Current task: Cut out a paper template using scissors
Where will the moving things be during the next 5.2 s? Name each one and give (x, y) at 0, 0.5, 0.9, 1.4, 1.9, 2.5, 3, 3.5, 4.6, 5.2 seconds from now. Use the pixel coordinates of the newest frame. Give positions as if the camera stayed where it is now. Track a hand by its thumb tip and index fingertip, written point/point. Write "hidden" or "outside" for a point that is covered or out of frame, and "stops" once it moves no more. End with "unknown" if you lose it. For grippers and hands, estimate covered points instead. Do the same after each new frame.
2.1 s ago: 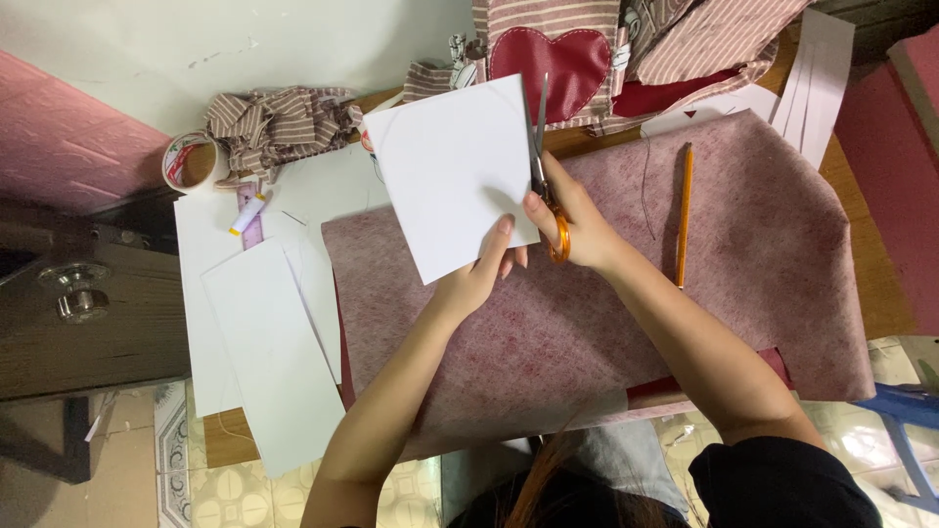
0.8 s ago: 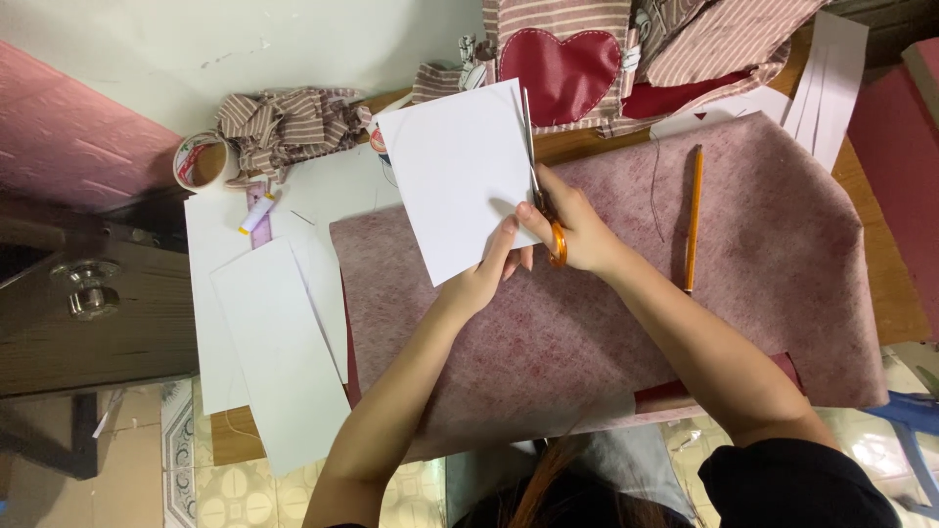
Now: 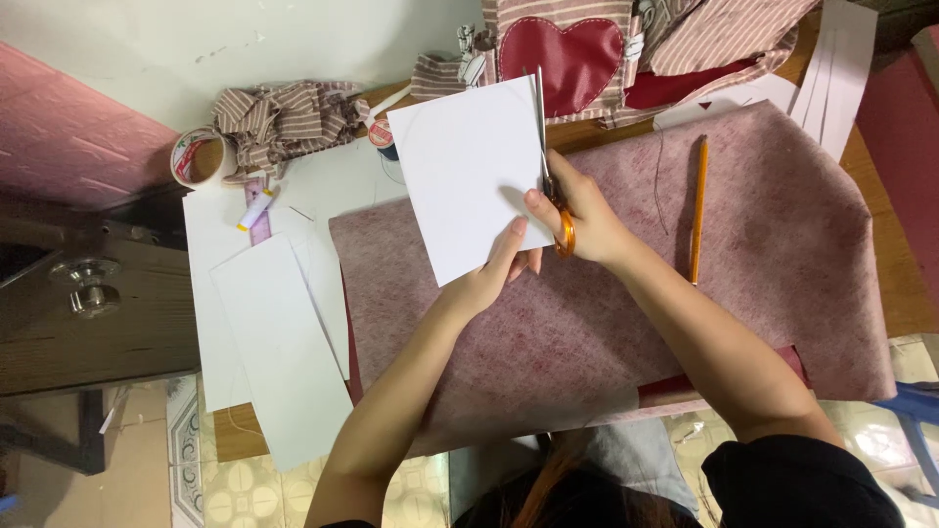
white paper template: (472, 175) (445, 168) (399, 162) (380, 166) (381, 167) (393, 130) (465, 125) (519, 116) (526, 110) (512, 118)
orange-handled scissors: (549, 173) (552, 163) (526, 212) (518, 230) (514, 232) (530, 193) (591, 136) (633, 117) (644, 111) (630, 122)
left hand: (532, 220)/(531, 273) (503, 209)/(529, 252) (468, 196)/(496, 236) (451, 189)/(482, 228) (457, 190)/(495, 217) (469, 187)/(485, 228) (501, 217)/(501, 225) (441, 188)/(472, 208) (463, 187)/(464, 170) (502, 218)/(506, 188)
right hand: (520, 193)/(525, 183) (538, 179)/(524, 175) (499, 255)/(491, 209) (493, 275)/(498, 253) (492, 300)/(492, 254) (505, 257)/(494, 195) (545, 164)/(555, 126) (577, 136)/(615, 87) (586, 125)/(625, 75) (583, 131)/(603, 108)

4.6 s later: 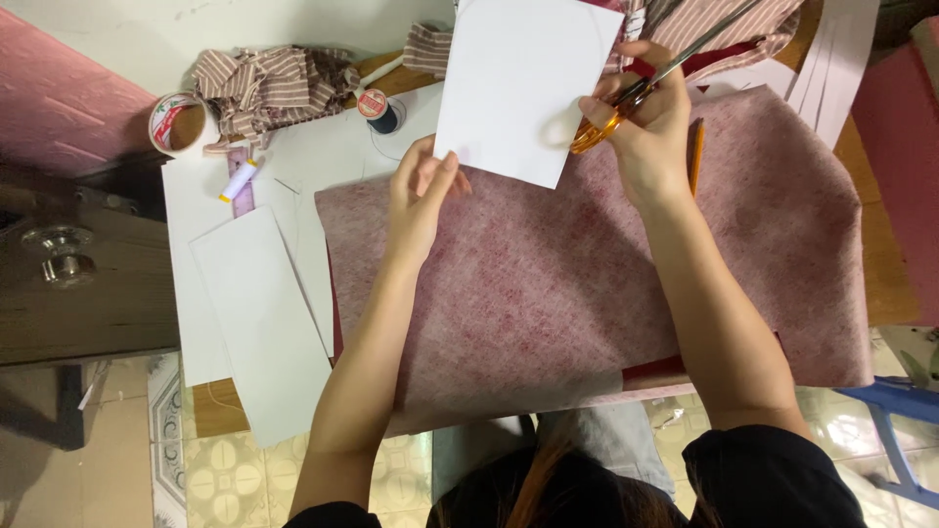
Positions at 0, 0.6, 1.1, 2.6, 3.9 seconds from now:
white paper template: (522, 82) (508, 90) (461, 116) (442, 110) (459, 119)
orange-handled scissors: (643, 88) (628, 99) (561, 118) (558, 117) (565, 110)
left hand: (455, 161)/(457, 144) (494, 194)/(499, 164) (472, 168)/(474, 156) (457, 160)/(476, 170) (470, 167)/(479, 177)
right hand: (583, 101)/(625, 49) (580, 107)/(602, 83) (522, 150)/(532, 95) (532, 143)/(543, 99) (547, 141)/(559, 117)

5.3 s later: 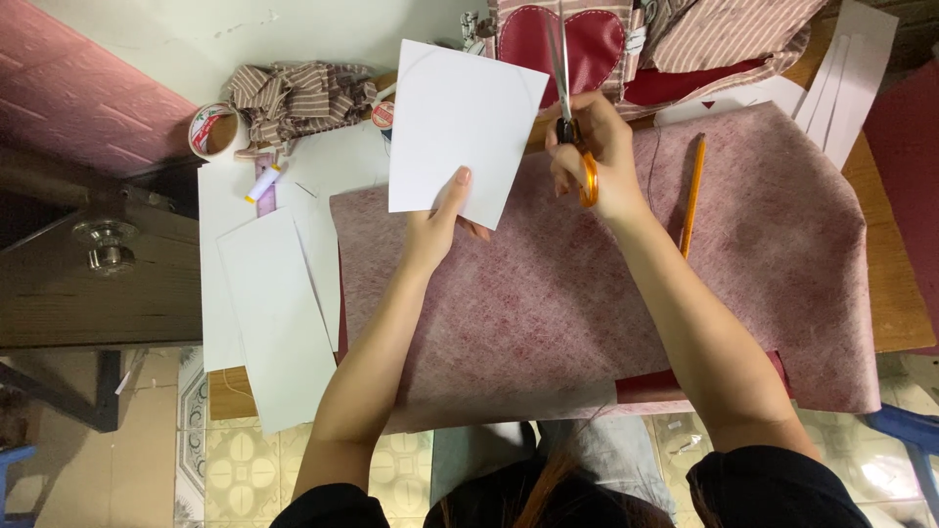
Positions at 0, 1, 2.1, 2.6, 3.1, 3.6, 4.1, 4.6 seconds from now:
white paper template: (462, 133) (409, 121) (421, 123) (426, 125) (427, 126) (436, 126) (441, 161) (436, 175)
orange-handled scissors: (569, 123) (533, 151) (533, 154) (532, 154) (543, 143) (546, 138) (553, 154) (573, 162)
left hand: (468, 176)/(481, 185) (427, 160)/(468, 196) (442, 167)/(469, 186) (446, 169)/(473, 184) (445, 167)/(471, 187) (452, 172)/(476, 190) (454, 175)/(479, 192) (451, 167)/(475, 176)
right hand: (555, 148)/(557, 120) (527, 177)/(520, 144) (538, 188)/(523, 94) (514, 171)/(518, 99) (512, 166)/(535, 90) (514, 162)/(534, 92) (526, 152)/(543, 110) (548, 136)/(568, 130)

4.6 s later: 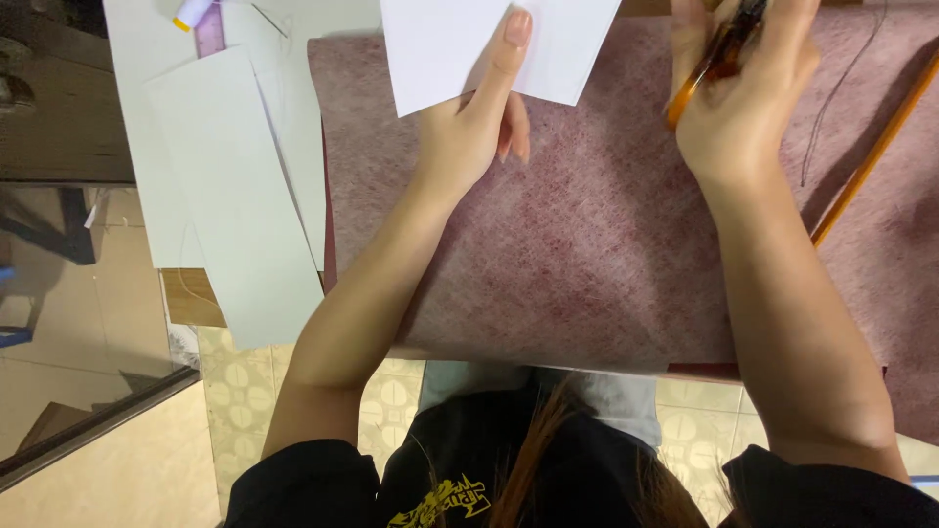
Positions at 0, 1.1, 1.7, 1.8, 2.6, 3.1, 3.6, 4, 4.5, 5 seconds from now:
white paper template: (491, 44) outside outside outside outside outside outside outside outside outside
orange-handled scissors: (719, 51) (712, 44) (702, 33) (702, 32) (688, 33) stops
left hand: (527, 36)/(554, 52) (558, 56)/(577, 110) (577, 61)/(587, 151) (578, 59)/(588, 153) (589, 68)/(598, 166) (584, 68)/(595, 166) (576, 62)/(594, 159) (579, 68)/(592, 161) (583, 65)/(596, 168) (569, 69)/(588, 153)
right hand: outside (665, 64)/(668, 70) (654, 51)/(648, 60) (653, 49)/(647, 57) (645, 55)/(661, 1) (643, 58)/(664, 3) (639, 62)/(661, 0) (637, 60)/(661, 4) (637, 57)/(660, 2) (645, 64)/(659, 5)

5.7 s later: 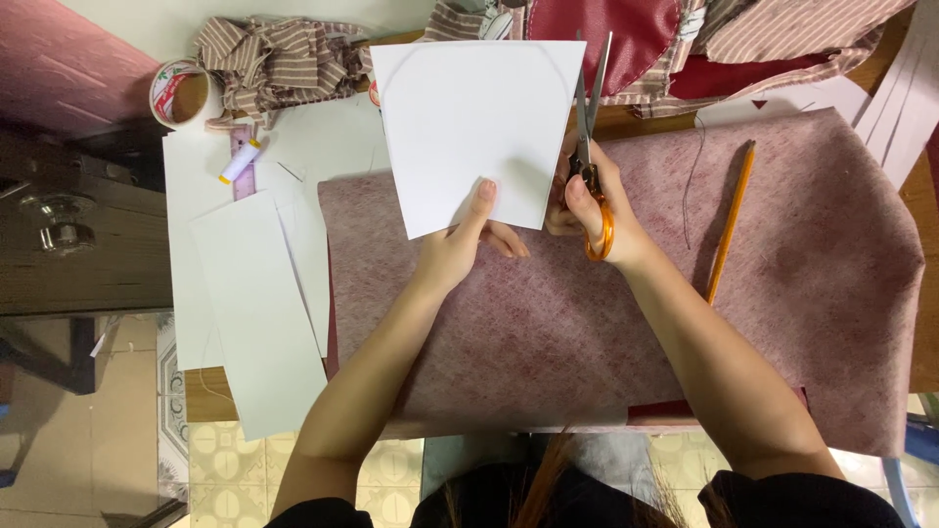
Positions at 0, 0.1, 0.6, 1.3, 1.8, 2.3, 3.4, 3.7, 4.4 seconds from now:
white paper template: (477, 135) (476, 134) (449, 115) (624, 29) (624, 26) (621, 25) (575, 60) (469, 131) (468, 132)
orange-handled scissors: (587, 155) (586, 154) (588, 146) (714, 80) (712, 77) (709, 76) (677, 99) (587, 148) (571, 157)
left hand: (493, 181)/(524, 236) (492, 180)/(525, 238) (489, 175)/(521, 203) (472, 160)/(482, 137) (477, 161)/(487, 146) (478, 161)/(487, 147) (524, 226)/(527, 174) (501, 197)/(514, 222) (498, 181)/(516, 229)
right hand: (560, 176)/(550, 159) (561, 176)/(549, 163) (554, 168)/(543, 166) (653, 80)/(679, 62) (654, 76)/(682, 59) (656, 73)/(680, 61) (607, 128)/(632, 102) (536, 181)/(550, 150) (539, 182)/(532, 174)

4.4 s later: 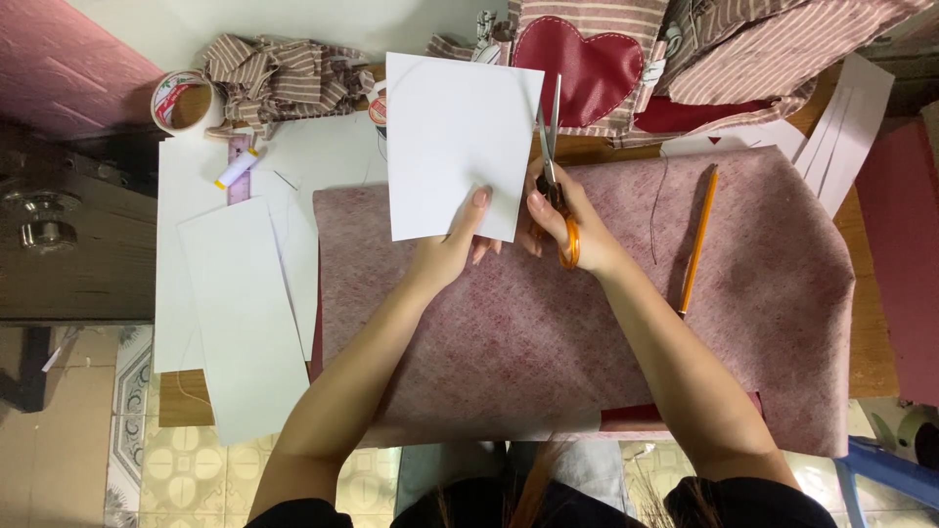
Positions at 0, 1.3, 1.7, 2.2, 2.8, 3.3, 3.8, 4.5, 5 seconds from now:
white paper template: (461, 147) (475, 154) (474, 152) (474, 148) (472, 143) (466, 139) (463, 138) (440, 135) (491, 203)
orange-handled scissors: (552, 176) (555, 174) (554, 172) (556, 169) (557, 167) (559, 167) (562, 167) (618, 143) (599, 155)
left hand: (487, 191)/(501, 238) (496, 200)/(508, 241) (497, 198)/(507, 240) (494, 197)/(506, 237) (490, 189)/(502, 241) (487, 186)/(492, 242) (483, 187)/(482, 245) (464, 195)/(463, 235) (476, 242)/(472, 215)
right hand: (523, 196)/(516, 190) (529, 181)/(526, 189) (530, 180)/(528, 191) (531, 178)/(528, 190) (532, 178)/(532, 189) (536, 181)/(538, 192) (538, 185)/(543, 197) (588, 160)/(585, 171) (558, 181)/(563, 161)

